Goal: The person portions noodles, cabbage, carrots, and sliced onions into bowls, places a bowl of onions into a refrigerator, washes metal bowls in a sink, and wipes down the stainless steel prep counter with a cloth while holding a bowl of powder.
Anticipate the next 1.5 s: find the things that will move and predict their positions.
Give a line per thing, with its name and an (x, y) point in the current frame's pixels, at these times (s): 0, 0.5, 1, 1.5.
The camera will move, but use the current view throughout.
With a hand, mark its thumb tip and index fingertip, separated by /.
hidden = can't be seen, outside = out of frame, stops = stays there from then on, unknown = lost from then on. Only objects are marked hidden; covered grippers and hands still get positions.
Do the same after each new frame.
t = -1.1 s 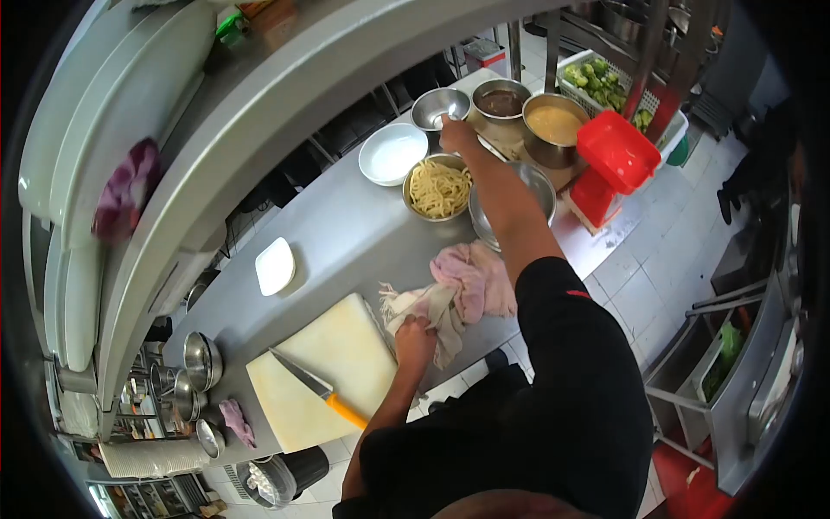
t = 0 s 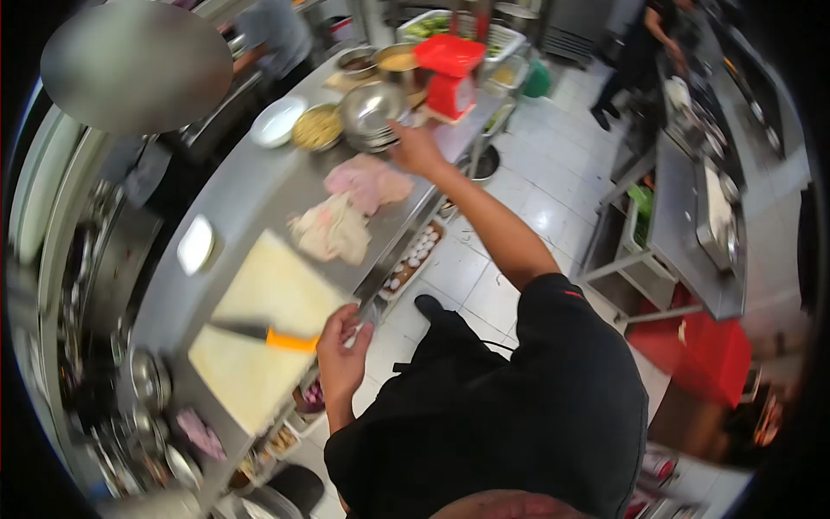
small steel bowl: (372, 108) (353, 120) stops
left hand: (367, 327)/(355, 311) (293, 502)/(294, 498) (234, 512)/(234, 509) (209, 482)/(204, 486)
right hand: (390, 148)/(391, 129) (291, 346)/(286, 340) (253, 398)/(251, 394) (278, 429)/(273, 421)

